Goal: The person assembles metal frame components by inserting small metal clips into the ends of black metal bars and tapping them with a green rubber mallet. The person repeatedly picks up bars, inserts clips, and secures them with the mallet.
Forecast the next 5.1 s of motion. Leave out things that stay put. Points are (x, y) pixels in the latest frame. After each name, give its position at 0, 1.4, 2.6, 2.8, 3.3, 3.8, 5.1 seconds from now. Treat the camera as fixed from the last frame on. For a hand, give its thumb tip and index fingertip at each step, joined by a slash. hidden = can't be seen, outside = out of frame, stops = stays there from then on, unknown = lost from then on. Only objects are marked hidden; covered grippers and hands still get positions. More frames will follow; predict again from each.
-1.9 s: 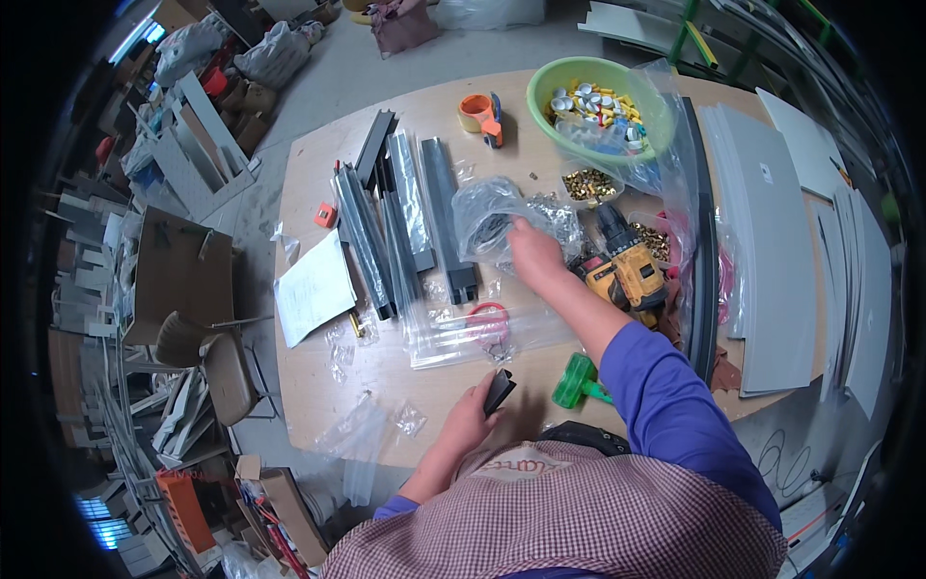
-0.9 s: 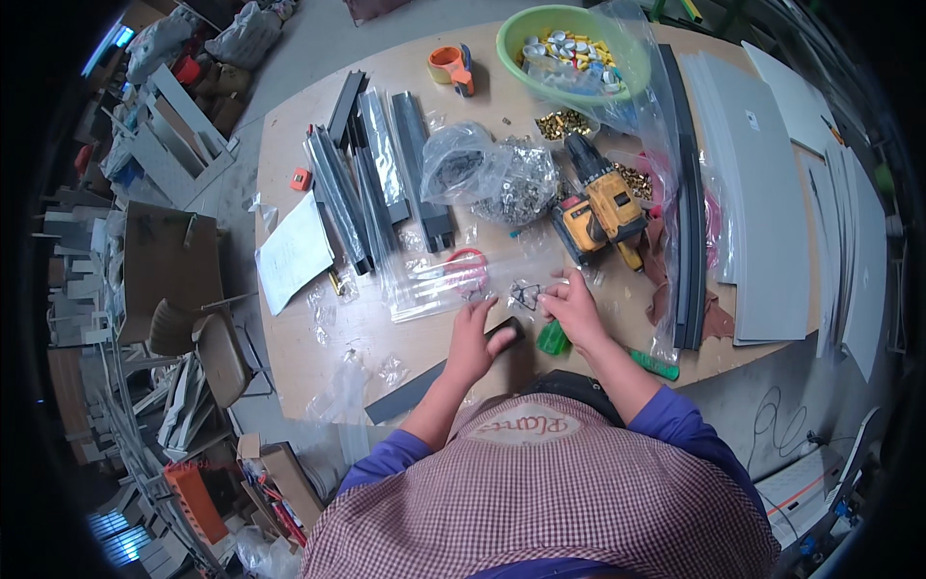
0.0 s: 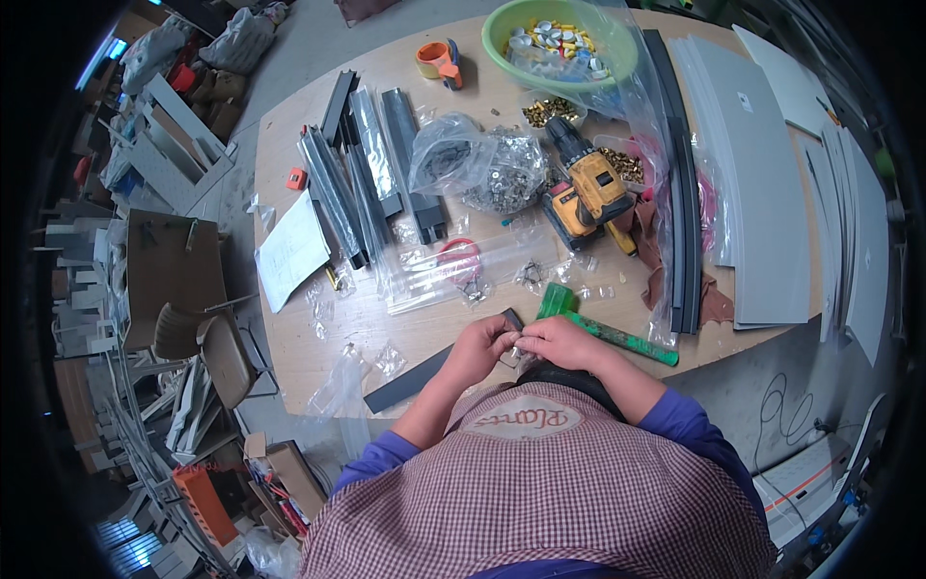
black metal bar: (438, 363) (438, 363) (487, 351) (492, 352) (492, 349) (423, 339) (471, 328)
small dark metal clip: (518, 342) hidden (533, 303) (529, 302) (532, 316) (553, 300) (536, 298)
left hand: (515, 335)/(512, 340) (492, 301)/(492, 298) (506, 364)/(493, 307) (511, 367)/(501, 308) (515, 365)/(498, 304) (440, 318)/(398, 273) (501, 328)/(472, 306)
right hand: (519, 346)/(524, 347) (532, 306)/(538, 292) (542, 311)/(536, 301) (541, 311)/(539, 297) (548, 311)/(537, 299) (555, 309)/(557, 301) (538, 310)/(544, 309)

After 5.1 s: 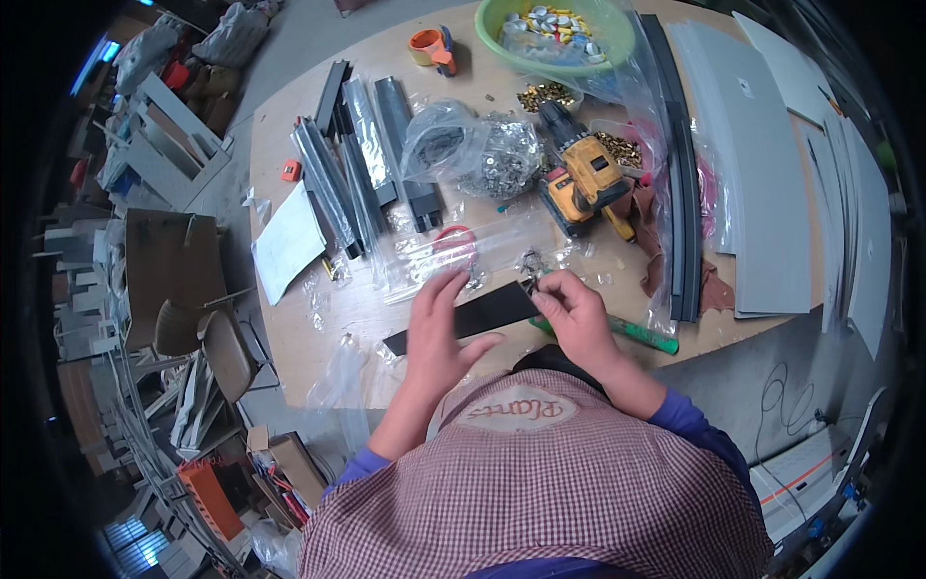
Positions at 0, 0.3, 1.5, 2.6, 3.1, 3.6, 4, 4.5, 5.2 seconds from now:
black metal bar: (466, 317) (469, 330) (466, 332) (475, 339) (487, 327) (466, 332) (465, 334) (474, 340) (492, 328)
small dark metal clip: (531, 287) (538, 311) (526, 316) (523, 302) (515, 297) (523, 303) (525, 305) (524, 303) (520, 297)
left hand: (496, 317)/(467, 294) (522, 342)/(501, 305) (525, 344)/(504, 310) (530, 345)/(503, 311) (525, 342)/(505, 319) (524, 339)/(494, 305) (525, 341)/(497, 307) (531, 350)/(502, 313) (530, 347)/(517, 320)
right hand: (533, 298)/(540, 297) (549, 323)/(551, 310) (544, 332)/(539, 318) (542, 317)/(537, 306) (546, 316)/(532, 294) (550, 320)/(538, 299) (554, 320)/(533, 299) stops

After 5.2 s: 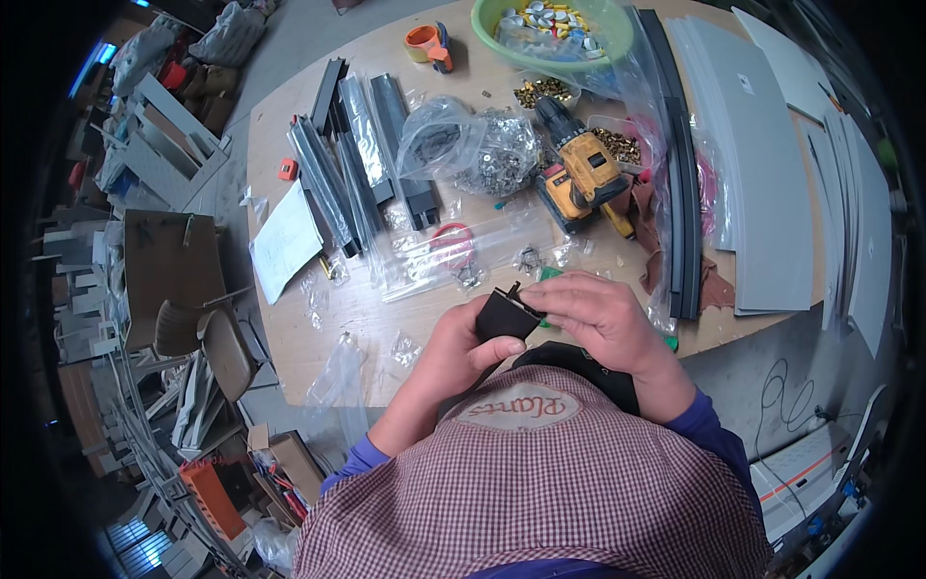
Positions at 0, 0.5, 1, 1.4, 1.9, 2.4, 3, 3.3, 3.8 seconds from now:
black metal bar: (491, 327) (490, 325) (473, 330) (473, 334) (472, 325) (470, 331) (472, 317) (447, 311) (429, 328)
green rubber mallet: (580, 304) (580, 304) (580, 304) (580, 304) (580, 304) (580, 304) (580, 304) (571, 304) (548, 268)
small dark metal clip: (518, 297) (517, 293) (530, 309) (528, 304) (531, 312) (532, 310) (494, 287) (467, 279) (467, 291)
left hand: (528, 347)/(515, 319) (527, 342)/(515, 315) (525, 341)/(495, 309) (526, 339)/(496, 308) (519, 337)/(493, 306) (524, 342)/(495, 310) (504, 326)/(480, 305) (473, 316)/(451, 301) (468, 313)/(439, 306)
right hand: (547, 320)/(528, 295) (550, 315)/(527, 293) (533, 339)/(526, 291) (534, 330)/(524, 285) (553, 294)/(522, 290) (551, 294)/(526, 298) (558, 304)/(557, 279) (583, 323)/(591, 302) (573, 294)/(576, 305)

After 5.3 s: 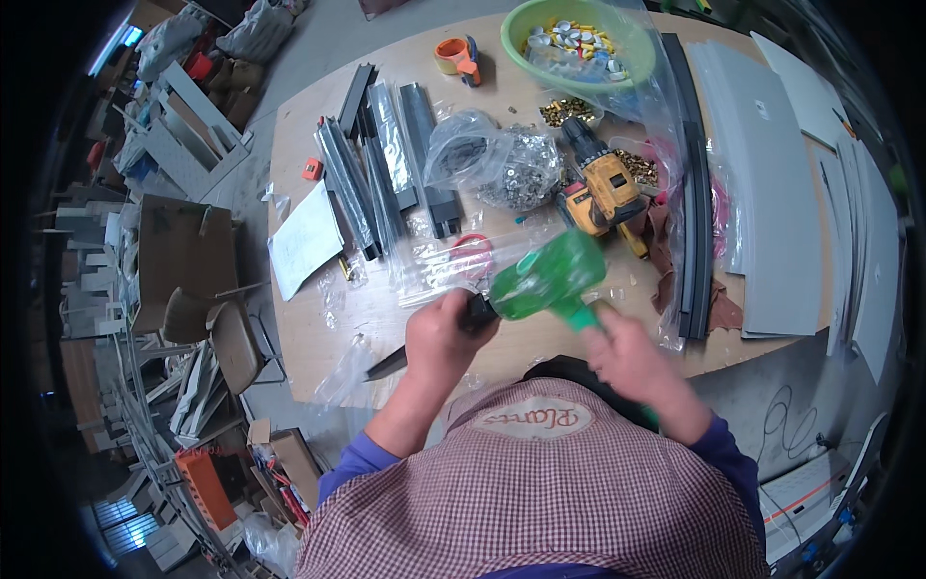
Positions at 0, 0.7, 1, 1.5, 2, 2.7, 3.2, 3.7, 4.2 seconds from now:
black metal bar: (438, 334) (436, 337) (444, 332) (449, 333) (414, 334) (464, 345) (479, 350) (475, 353) (451, 371)
green rubber mallet: (567, 301) (568, 304) (587, 286) (570, 309) (612, 319) stops
small dark metal clip: (546, 273) (546, 273) (546, 273) (546, 273) (546, 273) (546, 273) (546, 273) (546, 273) (553, 293)
left hand: (486, 316)/(461, 308) (498, 321)/(474, 308) (495, 318)/(469, 306) (500, 317)/(476, 304) (384, 270)/(409, 280) (383, 340)/(384, 345) (496, 332)/(492, 313) (520, 365)/(517, 339) (474, 380)/(449, 331)
right hand: (605, 313)/(601, 320) (593, 325)/(590, 336) (616, 305)/(615, 322) (583, 338)/(593, 328) (621, 339)/(630, 322) (532, 347)/(527, 329) (555, 289)/(562, 282) (564, 287)/(564, 282) (559, 311)/(559, 295)

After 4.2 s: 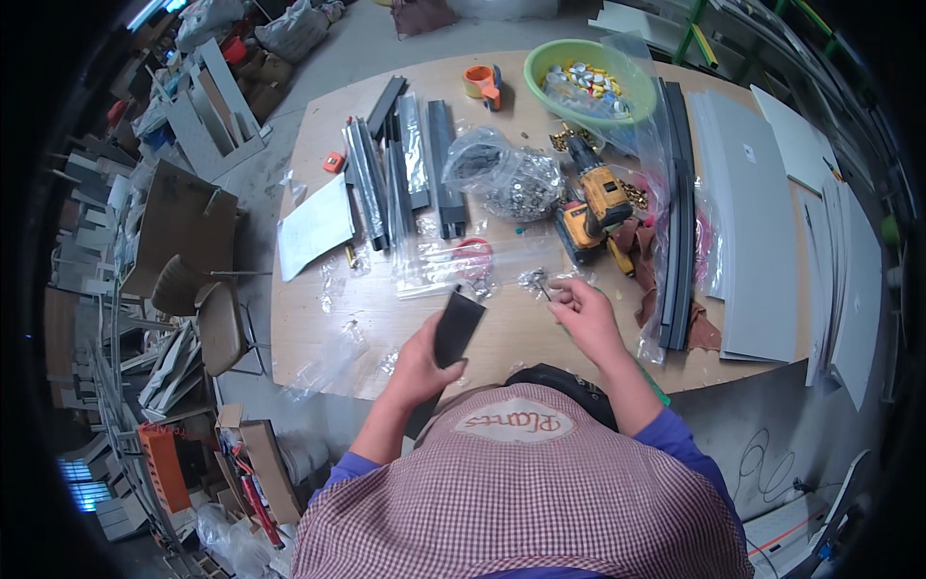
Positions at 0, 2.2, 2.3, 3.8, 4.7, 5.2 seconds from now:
black metal bar: (443, 352) (416, 375) (417, 375) (433, 361) (426, 354) (419, 336)
green rubber mallet: (634, 368) (634, 368) (634, 368) (634, 368) (634, 368) (602, 331)
small dark metal clip: (546, 291) (453, 347) (454, 347) (457, 315) (471, 320) (449, 298)
left hand: (464, 363)/(446, 314) (454, 392)/(433, 360) (454, 392)/(434, 361) (440, 363)/(447, 353) (461, 368)/(440, 349) (444, 349)/(434, 336)
right hand: (550, 305)/(551, 292) (474, 365)/(461, 354) (474, 365)/(461, 353) (470, 354)/(460, 313) (477, 350)/(464, 303) (585, 331)/(599, 299)

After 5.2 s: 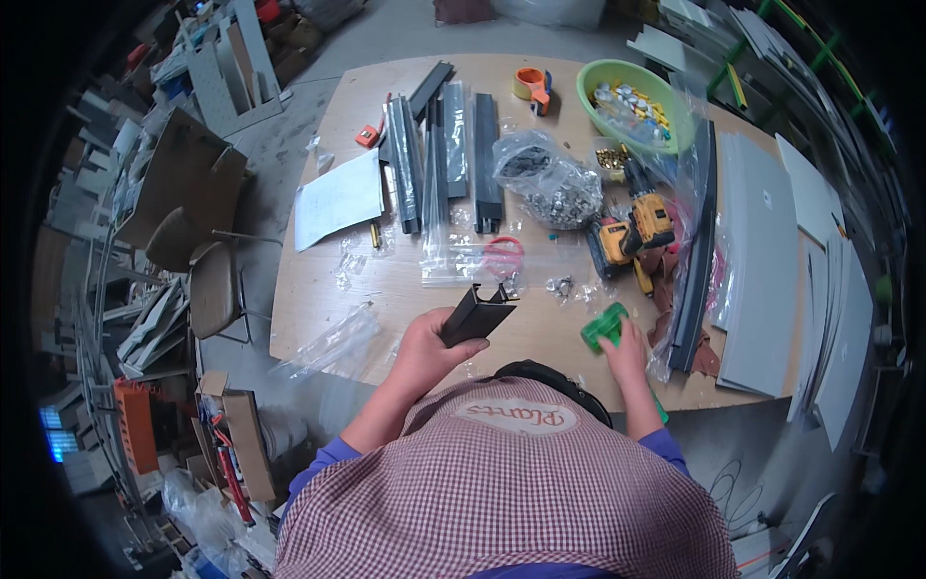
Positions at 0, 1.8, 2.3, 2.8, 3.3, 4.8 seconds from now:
black metal bar: (460, 329) (474, 361) (473, 359) (474, 358) (476, 356) (481, 339)
green rubber mallet: (616, 345) (580, 344) (580, 344) (580, 344) (580, 344) hidden
small dark metal clip: (493, 294) (531, 332) (527, 326) (531, 324) (546, 328) (524, 292)
left hand: (484, 344)/(473, 330) (507, 374)/(492, 351) (510, 371)/(494, 349) (514, 369)/(497, 347) (510, 367)/(494, 344) (484, 293)/(495, 338)
right hand: (602, 343)/(618, 314) (543, 348)/(540, 318) (547, 342)/(529, 310) (544, 343)/(528, 308) (545, 345)/(547, 296) (524, 324)/(522, 298)

